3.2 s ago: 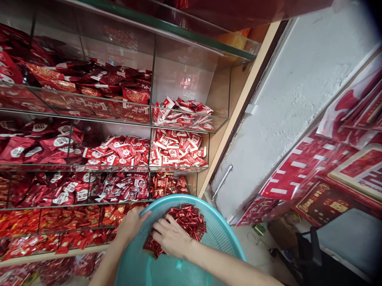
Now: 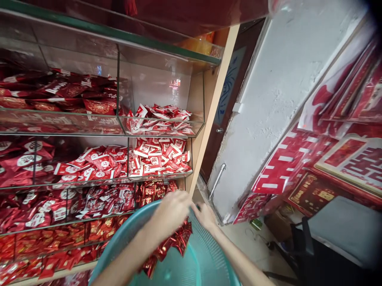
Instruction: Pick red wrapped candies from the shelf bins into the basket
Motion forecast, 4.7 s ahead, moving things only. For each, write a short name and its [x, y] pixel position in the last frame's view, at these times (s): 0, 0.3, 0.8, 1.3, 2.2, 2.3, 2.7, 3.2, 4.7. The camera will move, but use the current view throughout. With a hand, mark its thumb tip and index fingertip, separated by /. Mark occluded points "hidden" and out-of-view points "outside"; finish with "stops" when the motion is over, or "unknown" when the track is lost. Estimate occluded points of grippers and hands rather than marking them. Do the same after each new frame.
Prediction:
turquoise plastic basket: [170, 258] [164, 261] [137, 276] [140, 279] [143, 265] [143, 266] [141, 270] stops
left hand: [185, 209]/[190, 210] [142, 213]/[139, 216] [129, 216]/[123, 219] [131, 221]/[122, 223] [134, 213]/[126, 219] [134, 213]/[126, 219] [134, 213]/[126, 219] [135, 212]/[126, 217] [131, 209]/[125, 222]
right hand: [191, 203]/[195, 212] [189, 207]/[191, 216] [174, 216]/[176, 224] [177, 221]/[179, 228] [162, 198]/[162, 202] [154, 198]/[157, 202] [150, 202]/[153, 204] [156, 194]/[159, 199] [156, 193]/[156, 198]

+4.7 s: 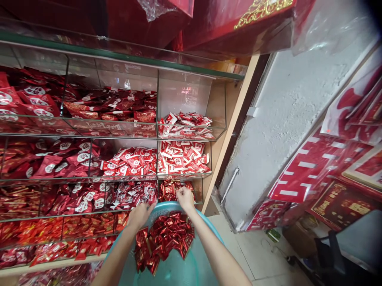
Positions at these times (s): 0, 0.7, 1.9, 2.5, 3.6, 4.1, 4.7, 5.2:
turquoise plastic basket: [167, 257] [167, 255] [170, 264] [172, 265] stops
red and gold wrapped candy: hidden hidden [171, 273] [170, 270] [166, 255] [167, 251] hidden hidden
red and gold wrapped candy: [141, 259] [141, 259] [141, 259] [141, 259] [141, 259] [141, 259] [141, 269] [154, 256]
right hand: [177, 190]/[177, 195] [173, 187]/[175, 193] [169, 258]/[178, 256] [170, 258]/[177, 256] [172, 257]/[171, 249] [176, 243]/[173, 238] [144, 278]/outside [156, 263]/[160, 269]

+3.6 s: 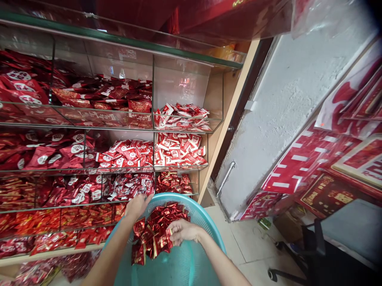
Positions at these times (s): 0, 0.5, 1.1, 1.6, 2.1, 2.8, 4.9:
turquoise plastic basket: [167, 251] [167, 251] [167, 252] [167, 253] [166, 252] [166, 252] [162, 236]
red and gold wrapped candy: [138, 253] [138, 253] [138, 254] [151, 242] [163, 239] hidden hidden
right hand: [168, 243]/[167, 236] [172, 231]/[169, 226] [142, 263]/[148, 270] [153, 249]/[157, 254] [169, 229]/[173, 233] [152, 255]/[152, 257] [164, 183]/[159, 171]

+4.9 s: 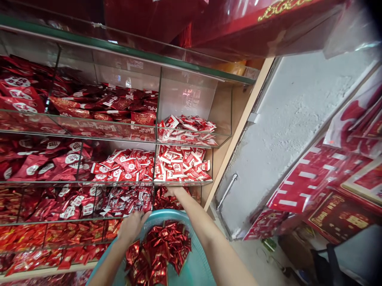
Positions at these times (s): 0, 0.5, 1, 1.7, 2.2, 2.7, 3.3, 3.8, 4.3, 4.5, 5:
turquoise plastic basket: [158, 264] [163, 269] [163, 268] [159, 265] [160, 267] [160, 270] [160, 273] [166, 281] stops
red and gold wrapped candy: hidden hidden hidden hidden hidden hidden hidden [180, 209] [160, 247] [163, 246] [173, 245]
right hand: [163, 197]/[159, 182] [174, 203]/[165, 192] [175, 192]/[174, 185] [162, 198]/[165, 186] [166, 187]/[166, 184] [175, 195]/[177, 199] [177, 188]/[176, 189] [187, 213]/[186, 214] [163, 243]/[166, 241] [166, 242]/[168, 242] [181, 243]/[180, 246]

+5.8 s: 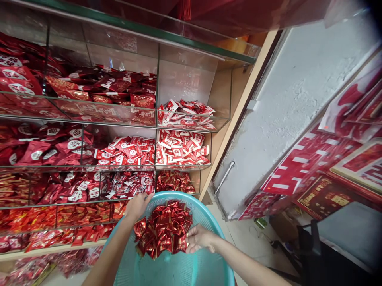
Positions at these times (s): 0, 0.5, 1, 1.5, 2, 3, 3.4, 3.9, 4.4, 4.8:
turquoise plastic basket: [169, 250] [170, 250] [169, 248] [165, 244] [168, 248] [168, 249] [168, 247] [167, 245] [164, 240] [164, 242]
right hand: [182, 240]/[188, 242] [181, 238]/[188, 241] [176, 186]/[178, 181] [172, 189]/[173, 179] [178, 190]/[181, 182] [182, 243]/[177, 235] [174, 266]/[171, 236] [172, 250]/[176, 228] [178, 184]/[185, 179] [184, 183]/[184, 181]

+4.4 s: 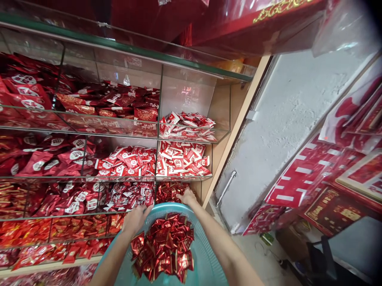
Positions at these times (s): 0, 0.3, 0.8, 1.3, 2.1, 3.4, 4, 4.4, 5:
turquoise plastic basket: [163, 259] [163, 261] [163, 261] [163, 262] [167, 267] [168, 268] [170, 267] [170, 267] [168, 264]
red and gold wrapped candy: hidden hidden hidden [170, 196] [159, 205] [172, 210] [186, 251] [182, 253] hidden
left hand: [153, 206]/[148, 214] [153, 206]/[148, 213] [152, 206]/[148, 213] [151, 207]/[150, 209] [155, 209]/[152, 217] [156, 207]/[157, 210] [156, 210]/[156, 212] [156, 211]/[156, 215] [152, 208]/[151, 208]
right hand: [178, 195]/[186, 190] [185, 194]/[185, 192] [189, 188]/[186, 184] [177, 193]/[179, 190] [164, 202]/[166, 204] [179, 208]/[181, 213] [188, 245]/[194, 249] [185, 246]/[190, 248] [189, 196]/[188, 192]

